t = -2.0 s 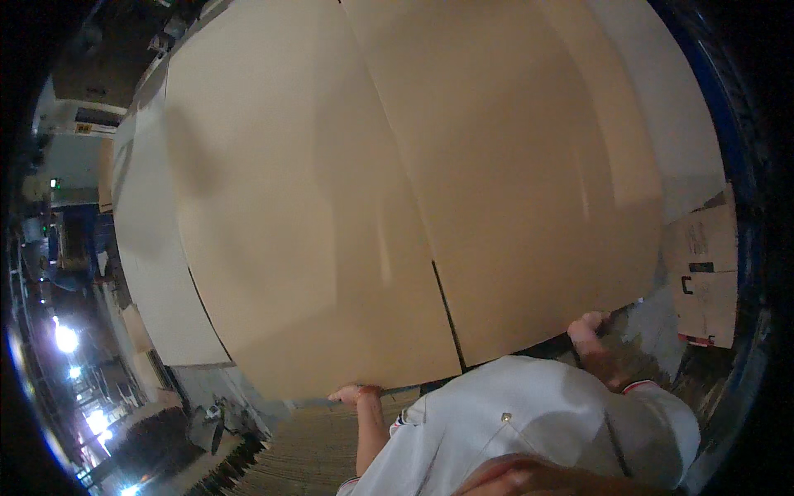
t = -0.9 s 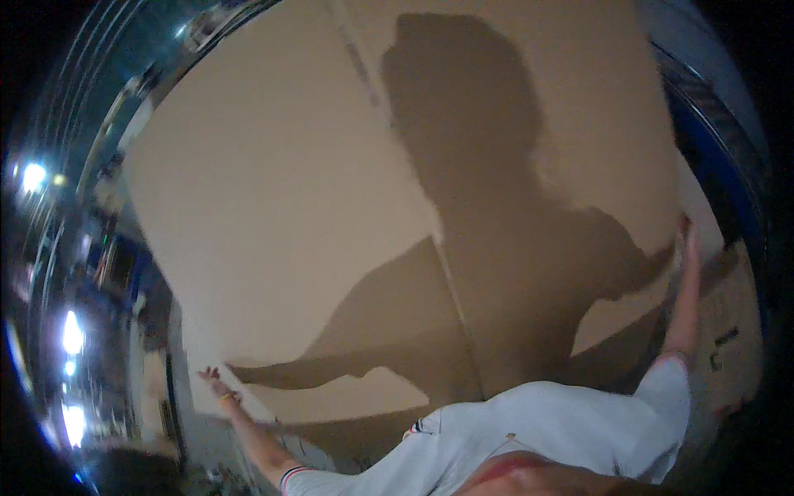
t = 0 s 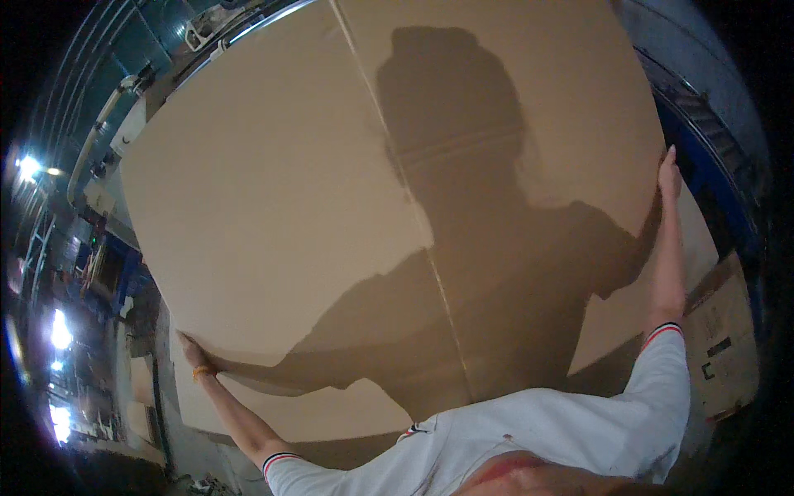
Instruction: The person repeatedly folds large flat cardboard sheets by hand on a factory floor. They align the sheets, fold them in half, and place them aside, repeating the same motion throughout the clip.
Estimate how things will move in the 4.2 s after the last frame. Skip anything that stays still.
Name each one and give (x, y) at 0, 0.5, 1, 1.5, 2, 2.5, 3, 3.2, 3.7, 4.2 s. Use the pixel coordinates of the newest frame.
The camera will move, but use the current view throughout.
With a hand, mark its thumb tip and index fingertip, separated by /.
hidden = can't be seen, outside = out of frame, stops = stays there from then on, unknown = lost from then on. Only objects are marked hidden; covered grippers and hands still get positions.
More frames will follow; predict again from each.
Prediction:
large slotted brown cardboard sheet: (409, 205) (416, 219) (428, 215) (429, 248) (442, 283) (449, 301) (440, 362) (437, 365) (439, 366) (418, 373)
left hand: (187, 326)/(188, 320) (196, 328)/(195, 327) (258, 418)/(254, 417) (252, 333)/(234, 332) (354, 376)/(339, 363) (399, 409)/(388, 379) (340, 376)/(326, 355) (398, 405)/(393, 372) (369, 391)/(367, 371) (346, 397)/(338, 378)
right hand: (677, 148)/(673, 163) (674, 148)/(669, 162) (682, 275)/(676, 273) (592, 191)/(608, 175) (516, 271)/(523, 246) (531, 400)/(542, 370) (582, 368)/(593, 332) (627, 346)/(631, 317) (667, 279)/(674, 269) (663, 269)/(663, 249)

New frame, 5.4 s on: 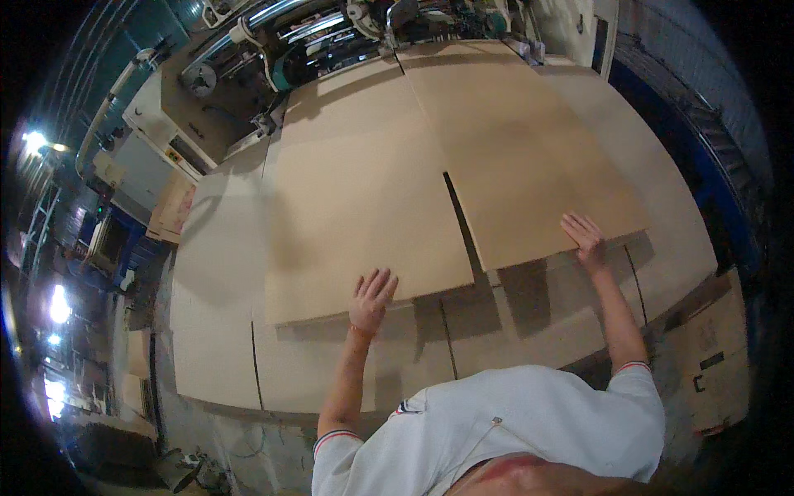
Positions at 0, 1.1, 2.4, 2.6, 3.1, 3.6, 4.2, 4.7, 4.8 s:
large slotted brown cardboard sheet: (440, 161) (423, 112) (377, 79) (377, 79) (377, 79) hidden hidden hidden hidden
large slotted brown cardboard sheet: (440, 322) (440, 322) (440, 322) (440, 322) (395, 232) (380, 231) (413, 228) (449, 230) (452, 230)
left hand: (386, 292)/(395, 277) (355, 220)/(353, 202) (275, 385)/(256, 390) (268, 389)/(253, 402) (240, 371)/(236, 386) (212, 381)/(211, 380) (264, 417)/(251, 399) (329, 415)/(326, 391) (327, 414)/(322, 391)
right hand: (571, 239)/(564, 223) (516, 170)/(521, 155) (529, 286)/(535, 265) (555, 303)/(566, 284) (585, 294)/(601, 284) (575, 282)/(589, 274) (526, 245)/(524, 242) (405, 138)/(411, 152) (407, 142)/(410, 154)

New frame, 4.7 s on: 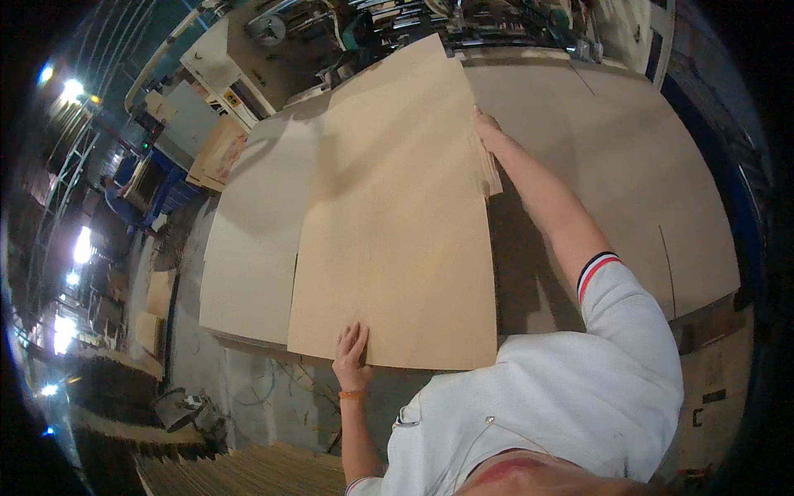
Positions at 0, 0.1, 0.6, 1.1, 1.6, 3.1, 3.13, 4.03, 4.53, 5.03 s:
large slotted brown cardboard sheet: (496, 205) (500, 205) (482, 212) (468, 208) (478, 219) (524, 210) (522, 207) (465, 202) (460, 212) (458, 211)
left hand: (362, 354)/(365, 327) (361, 352)/(361, 326) (353, 357)/(354, 334) (335, 352)/(329, 334) (335, 352)/(325, 333) (229, 314)/(221, 305) (227, 310)/(218, 302) (191, 290)/(188, 276) (226, 289)/(223, 283) (192, 325)/(186, 315)
right hand: (473, 103)/(476, 118) (474, 108)/(474, 121) (459, 88)/(452, 102) (435, 75)/(425, 84) (453, 139)/(438, 156) (654, 307)/(659, 315) (655, 307)/(658, 315) (674, 307)/(670, 301) (670, 323)/(669, 317) (670, 346)/(668, 332)

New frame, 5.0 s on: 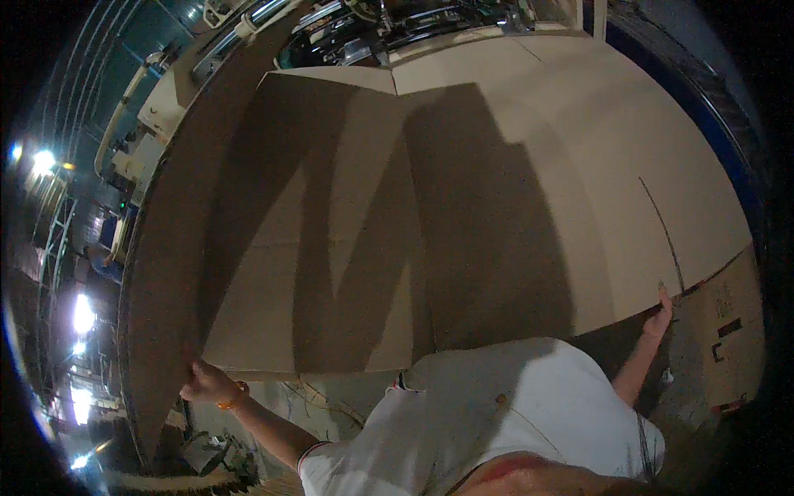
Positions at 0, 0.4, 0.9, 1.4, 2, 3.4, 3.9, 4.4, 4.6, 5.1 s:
large slotted brown cardboard sheet: (416, 205) (418, 177) (438, 174) (489, 154) (463, 136) (433, 123) (423, 104) (422, 96) (425, 101) (415, 73)
left hand: (186, 352)/(180, 345) (256, 330)/(251, 326) (253, 325)/(246, 317) (206, 318)/(194, 320) (268, 288)/(269, 284) (390, 266)/(387, 247) (386, 250)/(377, 231) (385, 238)/(382, 220) (397, 249)/(387, 224) (375, 218)/(368, 203)
right hand: (663, 291)/(658, 277) (649, 281)/(639, 274) (716, 237)/(714, 231) (713, 275)/(718, 271) (654, 166)/(656, 155) (570, 209)/(561, 194) (568, 192)/(558, 176) (555, 185)/(548, 165) (551, 211)/(544, 179) (542, 190)/(544, 165)

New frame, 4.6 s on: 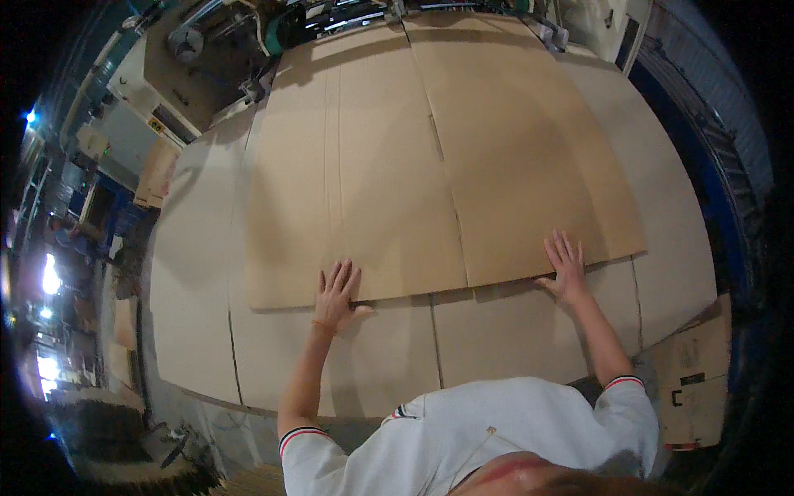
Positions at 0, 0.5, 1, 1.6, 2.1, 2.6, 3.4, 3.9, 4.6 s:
large slotted brown cardboard sheet: (440, 155) (438, 117) (433, 85) (426, 74) (418, 50) (418, 50) (418, 50) (418, 50) hidden
left hand: (368, 297)/(359, 268) (345, 272)/(339, 251) (349, 219)/(345, 198) (329, 148)/(336, 129) (343, 139)/(341, 116) (369, 204)/(379, 187) (373, 204)/(380, 187) (361, 312)/(356, 296) (241, 358)/(229, 373)
right hand: (546, 275)/(547, 240) (545, 258)/(554, 232) (541, 186)/(535, 171) (518, 119)/(509, 105) (502, 113)/(499, 93) (495, 136)/(490, 128) (498, 141)/(492, 130) (526, 284)/(527, 269) (602, 332)/(617, 331)

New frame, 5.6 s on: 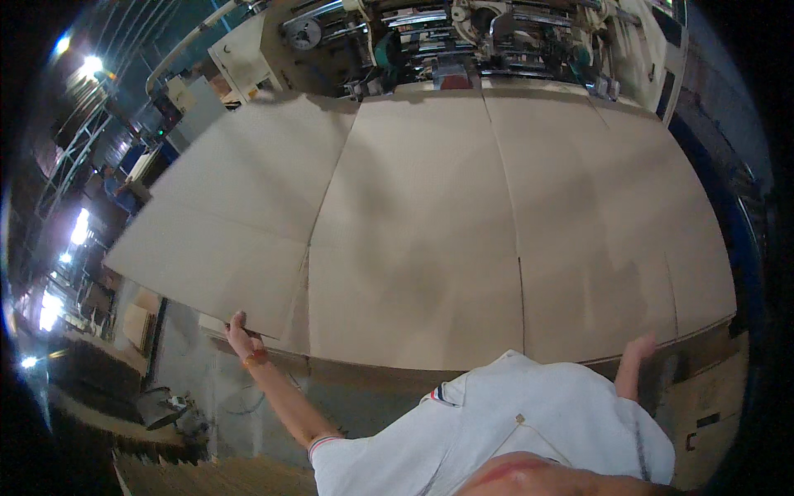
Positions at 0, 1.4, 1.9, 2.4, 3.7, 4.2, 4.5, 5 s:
large slotted brown cardboard sheet: (496, 217) (521, 235) (534, 226) (548, 227) (532, 202) (539, 197) (531, 195) (538, 175)
left hand: (236, 312)/(232, 309) (312, 331)/(301, 315) (194, 257)/(193, 247) (238, 287)/(237, 277) (297, 259)/(294, 253) (447, 273)/(456, 254) (479, 313)/(488, 297) (484, 278)/(495, 263)
right hand: (652, 330)/(649, 329) (591, 225)/(591, 227) (651, 342)/(651, 342) (685, 334)/(681, 330) (710, 320)/(711, 318) (656, 277)/(654, 258) (618, 318)/(612, 293) (635, 270)/(631, 259)

